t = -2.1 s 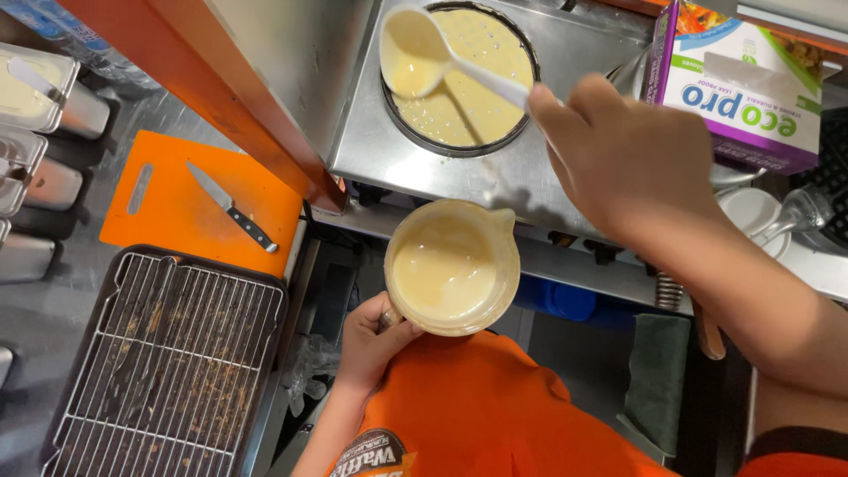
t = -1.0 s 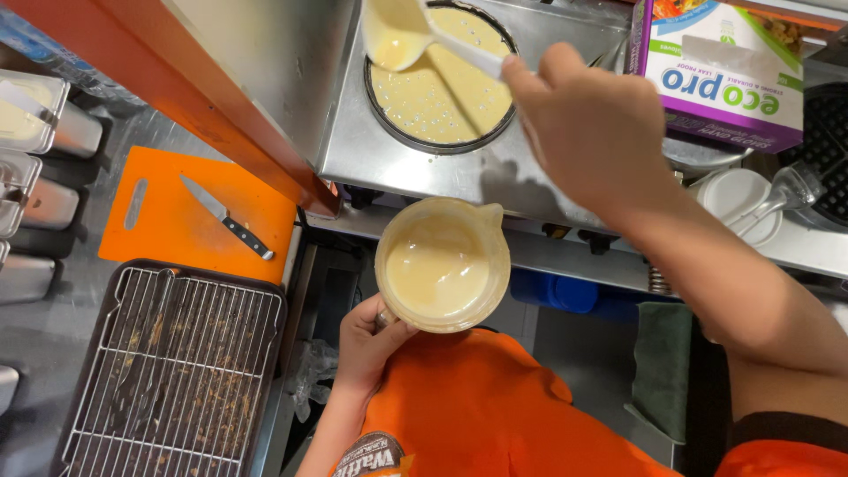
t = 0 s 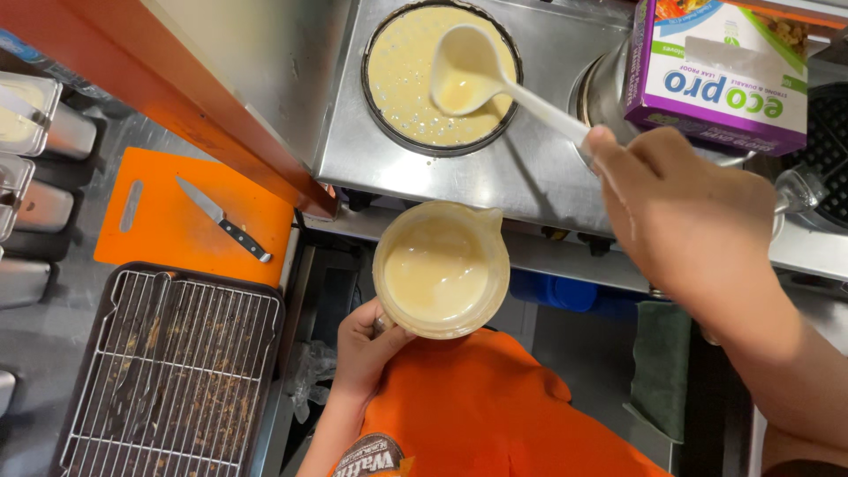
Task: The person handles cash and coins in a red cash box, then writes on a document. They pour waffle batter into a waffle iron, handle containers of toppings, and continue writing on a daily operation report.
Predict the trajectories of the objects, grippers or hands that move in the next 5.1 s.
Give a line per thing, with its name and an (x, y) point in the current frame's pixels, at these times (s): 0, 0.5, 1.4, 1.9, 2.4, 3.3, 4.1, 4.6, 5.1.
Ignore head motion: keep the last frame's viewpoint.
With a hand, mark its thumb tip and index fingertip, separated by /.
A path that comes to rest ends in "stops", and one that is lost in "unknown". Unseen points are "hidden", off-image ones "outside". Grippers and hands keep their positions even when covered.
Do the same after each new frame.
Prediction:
white plastic ladle: (511, 90) (480, 98) (446, 86) (462, 86) (555, 90) (566, 89) (386, 252) (330, 283) (326, 300)
plastic batter pitcher: (441, 270) (440, 271) (440, 269) (440, 270) (438, 268) (426, 260) (388, 343) (348, 372) (318, 397)
left hand: (412, 327)/(411, 316) (412, 328)/(413, 311) (413, 327)/(413, 315) (412, 325)/(409, 321) (412, 325)/(410, 317) (400, 321)/(389, 320) (379, 391)/(364, 359) (362, 426)/(335, 395) (314, 467)/(299, 431)
right hand: (609, 164)/(603, 137) (584, 173)/(570, 138) (550, 160)/(529, 121) (562, 165)/(543, 128) (640, 173)/(637, 145) (755, 128)/(738, 99) unknown

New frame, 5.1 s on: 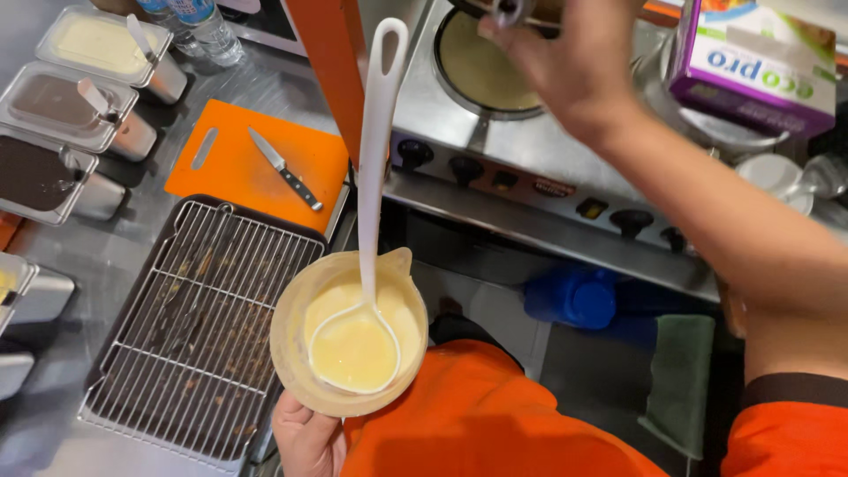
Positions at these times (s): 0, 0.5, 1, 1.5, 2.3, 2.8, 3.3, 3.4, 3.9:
white plastic ladle: (368, 245) (347, 295) (381, 283) (660, 370) outside outside outside outside outside
plastic batter pitcher: (350, 334) (332, 356) (340, 355) (510, 373) outside outside outside outside outside
left hand: (338, 397)/(328, 363) (311, 421)/(307, 385) (310, 412)/(310, 380) (450, 399)/(454, 371) outside outside outside outside outside

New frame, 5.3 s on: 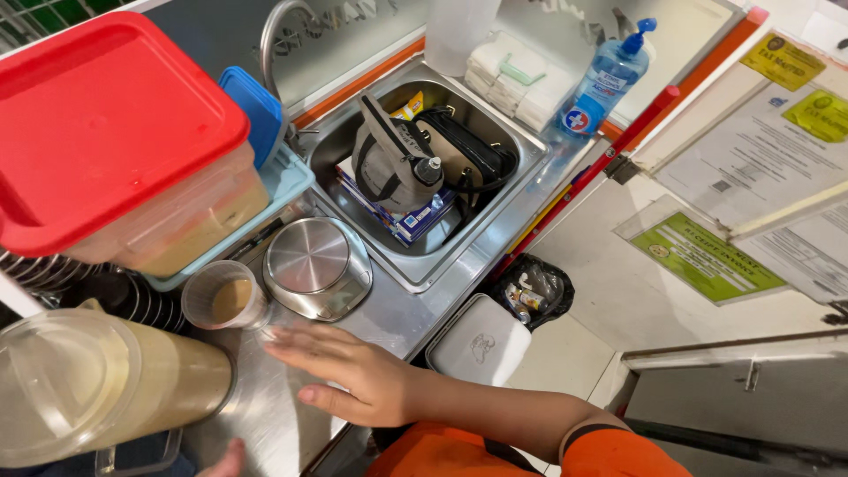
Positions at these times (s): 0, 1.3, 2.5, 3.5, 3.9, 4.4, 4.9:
left hand: (250, 445)/(247, 430) outside outside unknown
right hand: (302, 404)/(270, 357) outside outside unknown

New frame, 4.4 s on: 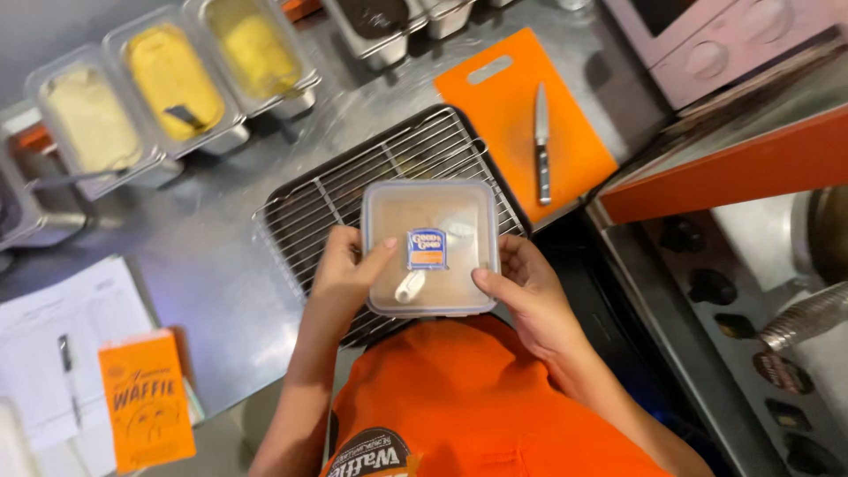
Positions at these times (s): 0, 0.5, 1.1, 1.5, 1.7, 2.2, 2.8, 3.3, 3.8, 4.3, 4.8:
clear square container of brown crumbs: (431, 249) (408, 253) (411, 245) (414, 254) (410, 275) (409, 252) (408, 235) (178, 8) (204, 14) (196, 19) (196, 12)
clear square lid with blue label: (429, 246) (404, 255) (395, 252) (398, 259) (358, 236) (192, 35) (189, 43) hidden hidden hidden hidden
metal spoon: (421, 276) (396, 261) (393, 254) (440, 256) (405, 265) (406, 255) (403, 234) outside (190, 1) (181, 4) outside
left hand: (388, 244)/(372, 245) (390, 201)/(373, 197) (368, 265)/(345, 253) (359, 285)/(343, 276) (292, 268)/(262, 244) (267, 47)/(269, 44) (275, 118)/(266, 121) outside (135, 19)/(103, 16) (109, 10)/(168, 49) outside/(148, 40)
right hand: (478, 271)/(483, 243) (450, 291)/(438, 287) (448, 219)/(446, 213) (460, 220)/(473, 193) (493, 212)/(481, 182) (459, 238)/(457, 214) (464, 216)/(446, 194) outside outside outside outside

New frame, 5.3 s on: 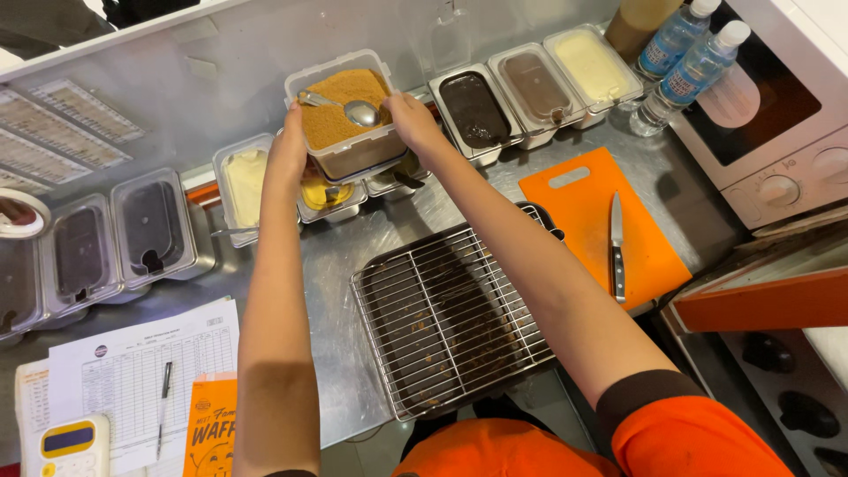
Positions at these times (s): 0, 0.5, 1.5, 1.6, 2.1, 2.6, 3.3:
clear square container of brown crumbs: (344, 115) (370, 65) (695, 211) (695, 210) (701, 212) (699, 212) (706, 210)
clear square lid with blue label: (360, 167) (389, 126) (647, 237) (643, 236) hidden hidden hidden
metal spoon: (341, 106) (386, 30) (709, 199) (710, 201) (715, 199) (736, 189) (732, 186)
left hand: (293, 102)/(308, 124) (317, 24)/(344, 24) (687, 163)/(687, 183) (684, 164)/(679, 182) (715, 170)/(716, 171) (762, 157)/(761, 157) (709, 170)/(709, 165)
right hand: (391, 97)/(384, 99) (454, 38)/(438, 42) (718, 243)/(745, 240) (719, 243)/(739, 244) (718, 251)/(744, 248) (708, 253)/(740, 248) (706, 253)/(745, 246)

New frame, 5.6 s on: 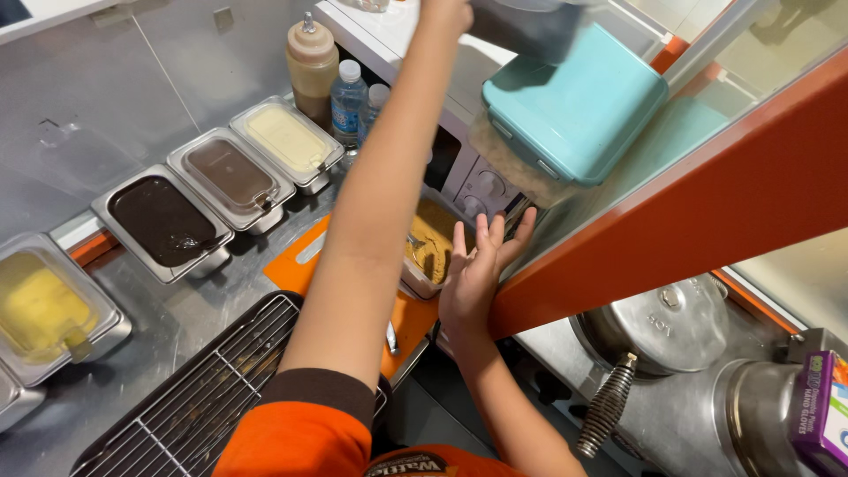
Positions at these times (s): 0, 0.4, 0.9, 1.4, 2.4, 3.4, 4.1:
clear lidded container of dark topping: (527, 27) (434, 36) (472, 38) (453, 36) (453, 36) hidden hidden
container with teal lid: (567, 113) (567, 113) (567, 113) (559, 118) outside outside outside
left hand: outside/(411, 1) outside/(373, 28) (469, 3)/outside (489, 90)/(489, 94) outside outside outside/(146, 468)
right hand: (487, 227)/(529, 207) (481, 227)/(521, 207) (482, 229)/(523, 208) (517, 223)/(548, 203) (358, 463)/(342, 410) (281, 438)/(300, 429) (330, 420)/(318, 431)

